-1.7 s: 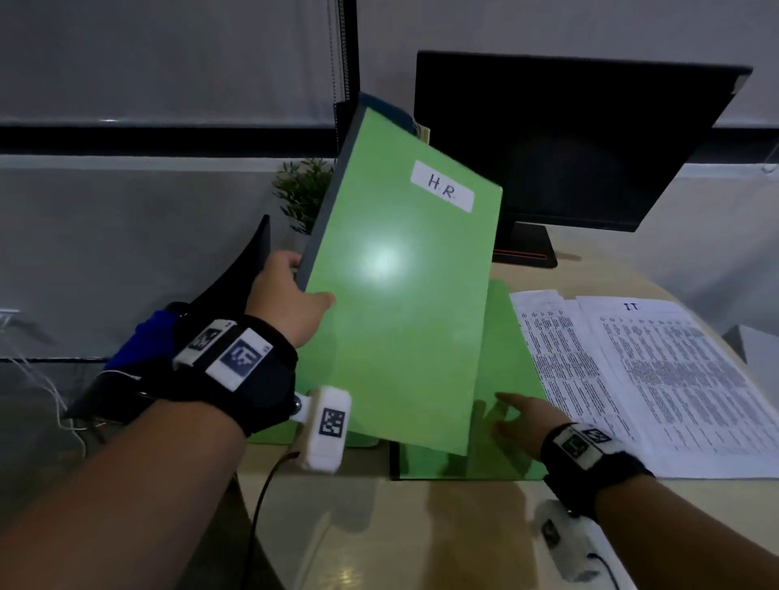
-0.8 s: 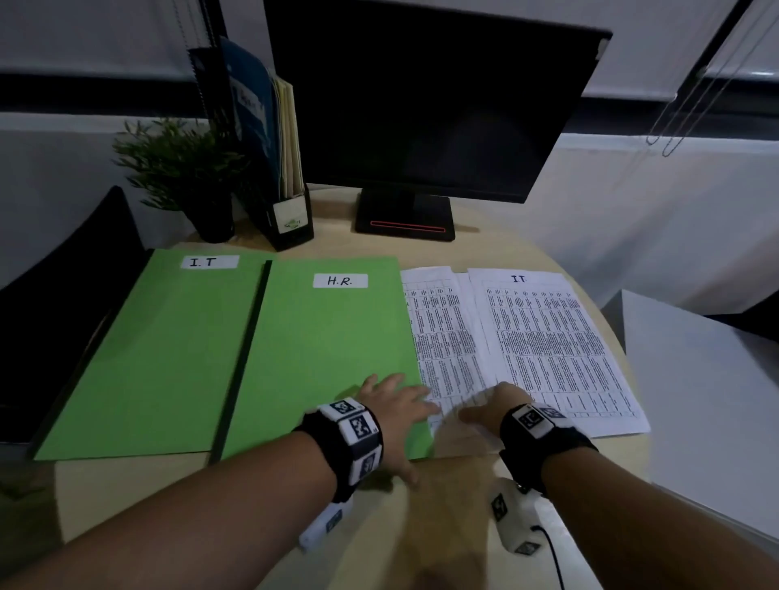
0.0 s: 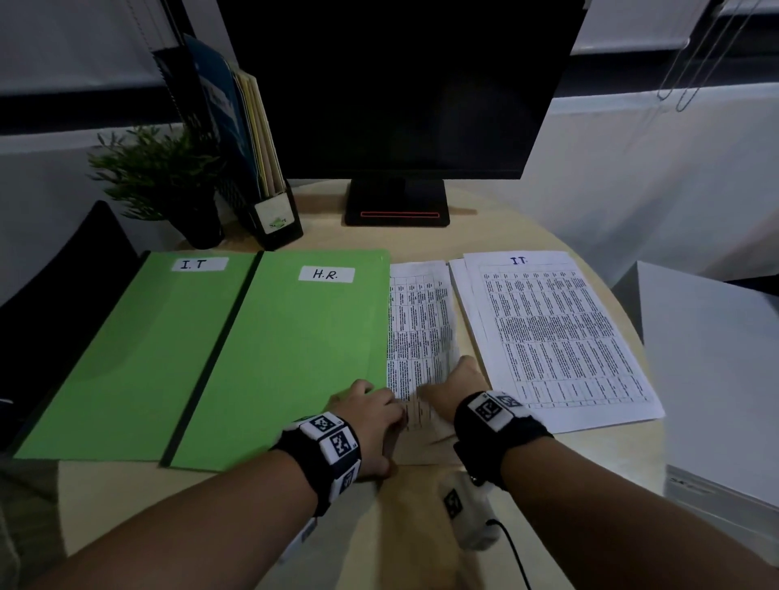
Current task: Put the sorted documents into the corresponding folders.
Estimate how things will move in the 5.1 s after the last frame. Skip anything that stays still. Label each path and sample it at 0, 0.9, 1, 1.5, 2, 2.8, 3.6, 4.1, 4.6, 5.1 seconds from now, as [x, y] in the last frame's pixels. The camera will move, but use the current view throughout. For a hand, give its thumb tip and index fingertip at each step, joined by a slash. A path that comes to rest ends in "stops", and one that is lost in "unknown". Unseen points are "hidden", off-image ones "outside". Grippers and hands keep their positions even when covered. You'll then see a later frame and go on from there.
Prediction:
stack of printed sheets marked HR: [421, 347] [416, 340] [417, 342] [440, 338] [509, 290] [496, 307] [502, 327] [501, 340] [503, 334] [509, 333]
left hand: [395, 472]/[398, 425] [397, 471]/[398, 421] [398, 468]/[400, 418] [414, 475]/[401, 432] [424, 346]/[391, 310] [414, 265]/[411, 242] [393, 262]/[405, 257] [407, 139]/[400, 168] [444, 190]/[406, 169] [407, 264]/[416, 252]
right hand: [419, 387]/[454, 372] [424, 362]/[455, 339] [432, 367]/[456, 351] [481, 376]/[475, 351] [566, 360]/[566, 333] [578, 289]/[596, 254] [651, 270]/[717, 218] [646, 282]/[665, 241] [642, 270]/[656, 259] [573, 337]/[627, 280]

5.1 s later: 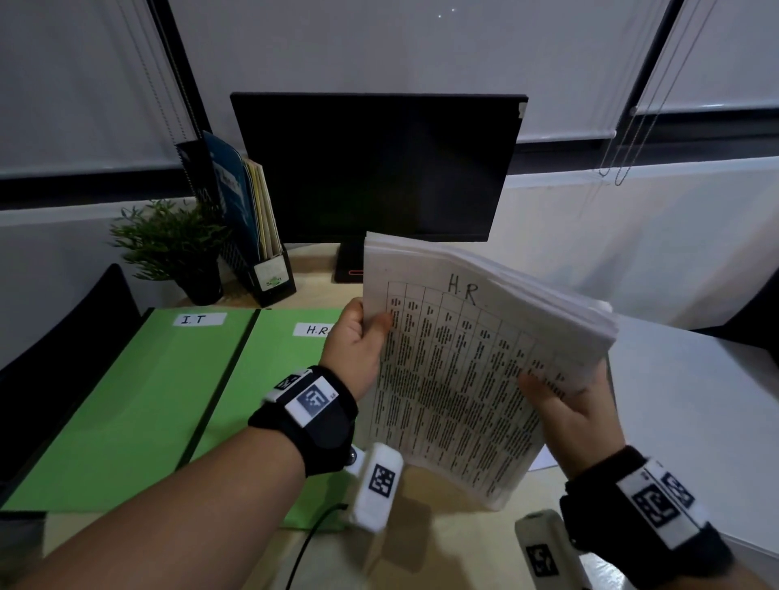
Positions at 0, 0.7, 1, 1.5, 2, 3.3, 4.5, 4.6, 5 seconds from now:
green folder labeled H.R.: [274, 371] [274, 371] [274, 371] [274, 371] [282, 383] [196, 330] [322, 418] [322, 419] [325, 407]
green folder with black spine: [357, 493] [357, 493] [357, 493] [357, 493] [357, 493] hidden [365, 335] [362, 333] hidden
stack of printed sheets marked HR: [469, 369] [477, 373] [469, 380] [466, 400] [477, 387] [353, 424] hidden hidden hidden
left hand: [384, 314]/[392, 303] [383, 358]/[389, 353] [384, 347]/[388, 348] [369, 468]/[331, 451] [331, 408]/[322, 430] [296, 387]/[293, 370] [271, 446]/[245, 424] [271, 444]/[243, 422] [272, 436]/[246, 420]
right hand: [518, 369]/[547, 321] [505, 445]/[504, 428] [522, 422]/[520, 409] [527, 428]/[519, 418] [524, 412]/[523, 397] [350, 398]/[371, 406] [397, 453]/[410, 429] [400, 440]/[412, 428] [394, 423]/[416, 427]

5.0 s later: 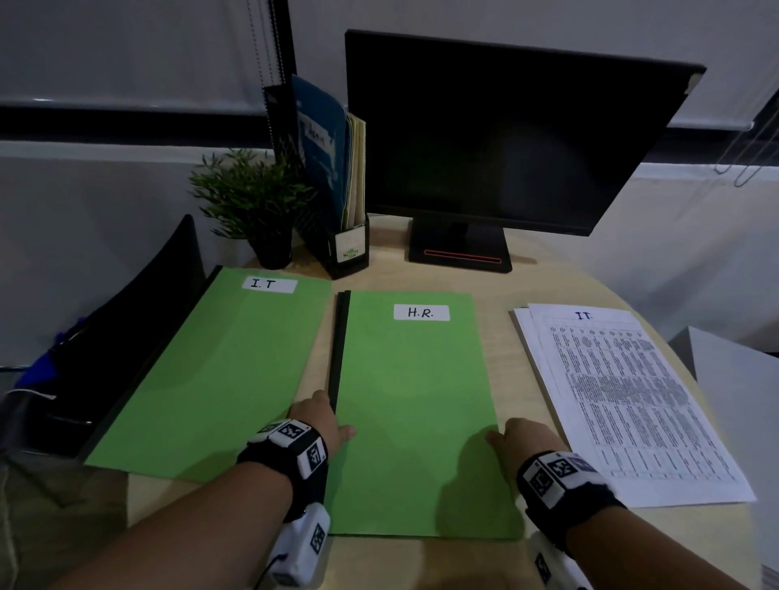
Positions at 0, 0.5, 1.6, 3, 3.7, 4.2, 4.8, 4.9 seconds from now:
green folder labeled H.R.: [416, 404] [433, 362] stops
green folder labeled I.T: [226, 367] [224, 363] [405, 396] [438, 402] stops
stack of printed sheets marked IT: [621, 395] [621, 395] [621, 395] [624, 409] [668, 353] [712, 381] [645, 363] [634, 381]
left hand: [352, 424]/[322, 402] [293, 442]/[270, 388] [462, 434]/[466, 437] [586, 436]/[576, 452] [620, 350]/[588, 323] [663, 331]/[641, 316] [578, 360]/[561, 357] [567, 361]/[553, 360]
right hand: [487, 430]/[507, 436] [422, 491]/[413, 415] [599, 490]/[616, 467] [671, 437]/[697, 442] [751, 424]/[761, 393] outside [712, 428]/[715, 408] [709, 430]/[711, 415]

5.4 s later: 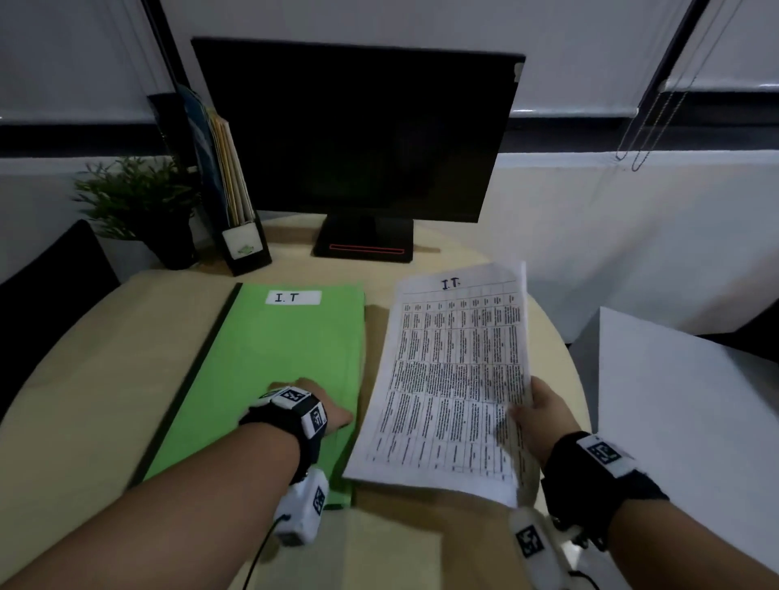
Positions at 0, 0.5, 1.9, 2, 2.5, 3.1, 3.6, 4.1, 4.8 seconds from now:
green folder labeled H.R.: [262, 339] [262, 339] [262, 339] [262, 339] [262, 339] [225, 350] hidden hidden hidden
green folder labeled I.T: [274, 371] [273, 369] [319, 368] [318, 367] [308, 347] [314, 389] [299, 399] [442, 403] [484, 397]
green folder with black spine: hidden hidden [244, 340] [244, 340] [244, 340] [216, 325] hidden hidden hidden
stack of printed sheets marked IT: [450, 383] [440, 378] [475, 377] [473, 366] [388, 366] hidden hidden hidden hidden
left hand: [348, 411]/[313, 409] [347, 407]/[320, 418] [348, 386]/[354, 399] [351, 385]/[356, 401] [348, 362]/[347, 375] [229, 352]/[205, 360] [266, 368]/[227, 380] [396, 369]/[375, 368] [447, 376]/[411, 339]
right hand: [516, 407]/[504, 391] [511, 402]/[499, 386] [547, 393]/[537, 383] [546, 387]/[533, 373] [436, 374]/[426, 363] [396, 343]/[395, 368] [368, 385]/[365, 395] [501, 409]/[508, 410] [537, 448]/[539, 396]

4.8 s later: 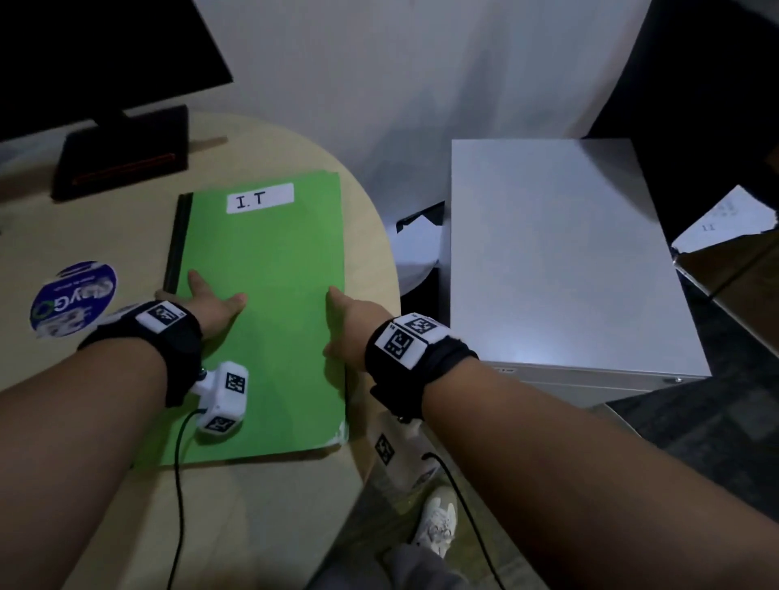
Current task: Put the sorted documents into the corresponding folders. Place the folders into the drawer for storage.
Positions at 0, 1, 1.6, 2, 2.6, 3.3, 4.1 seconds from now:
green folder labeled I.T: [262, 310] [267, 317] [265, 354] stops
white cabinet drawer labeled I.T: hidden hidden [514, 406] [514, 406] [514, 406] [518, 407] [531, 454]
left hand: [243, 296]/[188, 269] [243, 295]/[189, 270] [276, 233]/[214, 191] [569, 322]/[561, 285] [464, 416]/[455, 399] [452, 385]/[437, 389] [478, 453]/[484, 430]
right hand: [329, 344]/[334, 282] [347, 338]/[338, 293] [405, 307]/[409, 269] [593, 375]/[588, 369] [577, 430]/[589, 409] [590, 397]/[610, 397] [548, 448]/[548, 435]

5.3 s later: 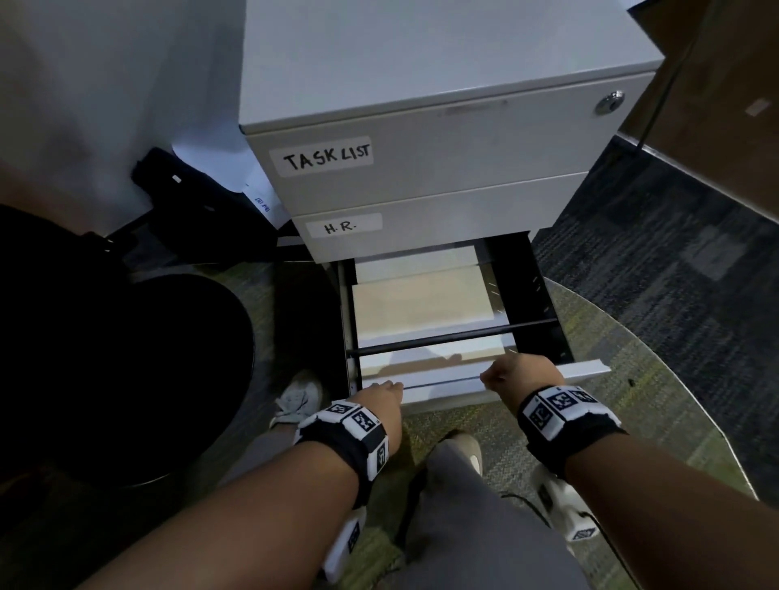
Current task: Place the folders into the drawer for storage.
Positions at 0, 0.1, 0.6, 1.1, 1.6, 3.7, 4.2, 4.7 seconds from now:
green folder labeled I.T: outside outside outside outside outside [496, 198] [469, 170] [430, 278]
white cabinet drawer labeled I.T: [463, 387] [464, 395] [428, 436] [428, 436] [428, 436] hidden hidden hidden
left hand: [383, 427]/[397, 374] [385, 439]/[399, 385] [355, 334]/[350, 262] unknown
right hand: [486, 374]/[488, 375] [492, 385]/[490, 386] [430, 312]/[427, 307] outside outside [632, 250]/[637, 202] [587, 226]/[588, 193] [566, 334]/[562, 299]

